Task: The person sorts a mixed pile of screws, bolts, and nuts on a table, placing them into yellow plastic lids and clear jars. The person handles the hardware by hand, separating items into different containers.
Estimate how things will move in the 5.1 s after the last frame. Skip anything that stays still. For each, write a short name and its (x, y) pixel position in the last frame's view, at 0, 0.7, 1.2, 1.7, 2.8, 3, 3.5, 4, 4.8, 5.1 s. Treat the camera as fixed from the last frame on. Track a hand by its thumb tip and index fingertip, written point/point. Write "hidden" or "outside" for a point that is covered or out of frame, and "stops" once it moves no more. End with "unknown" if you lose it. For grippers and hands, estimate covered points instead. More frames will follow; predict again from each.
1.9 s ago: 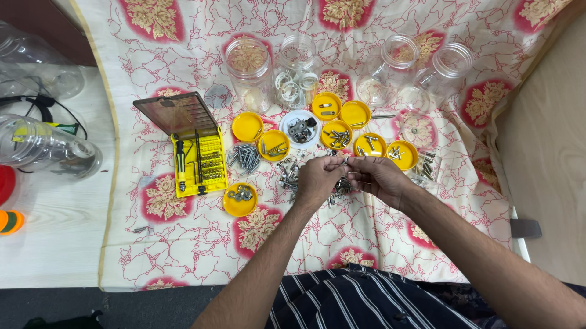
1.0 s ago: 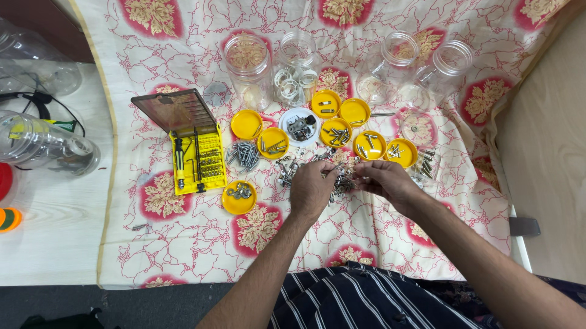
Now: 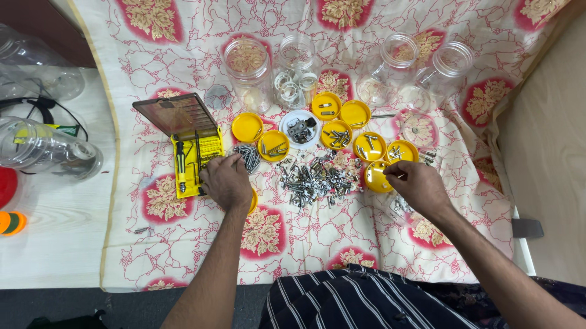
small silver nut: hidden hidden hidden (331, 172) (300, 177) (251, 180) (237, 192) hidden hidden hidden
small silver nut: hidden hidden hidden hidden hidden hidden hidden (309, 173) (242, 191) (242, 193)
left hand: (243, 161)/(238, 156) (314, 187)/(312, 175) (318, 176)/(316, 166) (331, 171)/(330, 169) (299, 182)/(297, 177) (250, 183)/(248, 178) (242, 188)/(240, 184) (305, 170)/(310, 176) (240, 191)/(238, 185) (241, 192)/(241, 188)
right hand: (389, 180)/(389, 173) (321, 186)/(320, 180) (334, 175)/(334, 178) (358, 175)/(354, 180) (347, 172)/(346, 167) (355, 167)/(360, 162) (355, 171)/(359, 168) (314, 181)/(314, 173) (354, 181)/(354, 170) (349, 191)/(348, 173)

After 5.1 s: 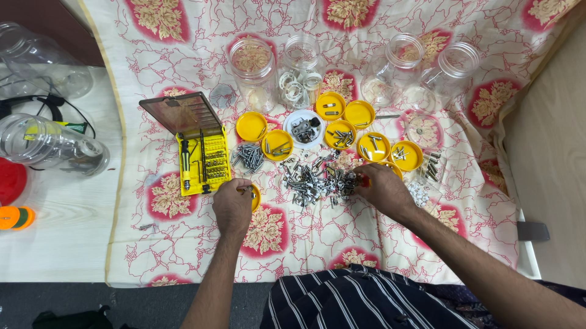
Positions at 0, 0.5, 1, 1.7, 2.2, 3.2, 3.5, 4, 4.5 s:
small screw with white piece: hidden hidden hidden (357, 166) (341, 173) (419, 185) (423, 183) stops
left hand: (248, 190)/(247, 185) (279, 186)/(276, 178) (328, 195)/(331, 179) (319, 177)/(320, 170) (337, 178)/(338, 169) (340, 186)/(341, 183) stops
right hand: (356, 190)/(355, 172) (354, 185)/(353, 171) (349, 182)/(349, 175) (368, 165)/(360, 167) (350, 175)/(344, 176) (426, 184)/(422, 182) (427, 185)/(425, 182) stops

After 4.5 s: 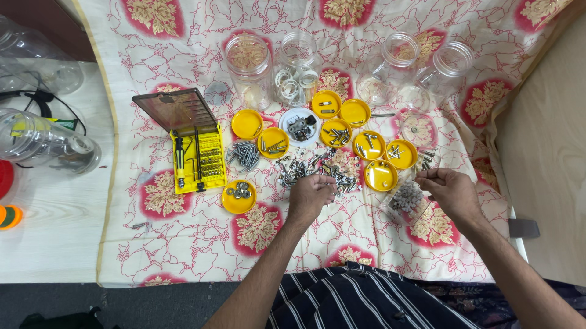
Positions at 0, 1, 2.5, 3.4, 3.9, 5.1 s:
small screw with white piece: (417, 179) (369, 190) hidden hidden hidden hidden
left hand: (333, 187)/(334, 183) (364, 189)/(362, 181) (326, 171)/(330, 154) (333, 172)/(337, 149) (332, 170)/(330, 150) (343, 183)/(341, 167)
right hand: (422, 180)/(420, 179) (374, 195)/(374, 190) (341, 178)/(336, 171) (352, 165)/(354, 164) (352, 167)/(353, 166) (346, 174)/(344, 180)

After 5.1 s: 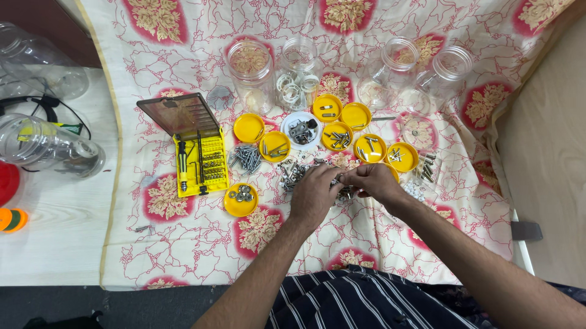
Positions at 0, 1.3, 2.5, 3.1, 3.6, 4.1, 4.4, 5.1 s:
small silver nut: hidden hidden hidden (322, 190) (315, 189) (241, 201) hidden hidden
left hand: (342, 187)/(340, 171) (261, 200)/(254, 188) (336, 211)/(339, 201) (332, 192)/(330, 180) (317, 189)/(317, 189) (242, 204)/(236, 204) (296, 193)/(285, 180) (340, 172)/(338, 166)
right hand: (345, 178)/(344, 184) (344, 202)/(340, 180) (347, 194)/(350, 185) (339, 185)/(341, 187) (332, 186)/(330, 190) (332, 184)/(330, 187) (329, 180)/(330, 189) (346, 170)/(342, 181)

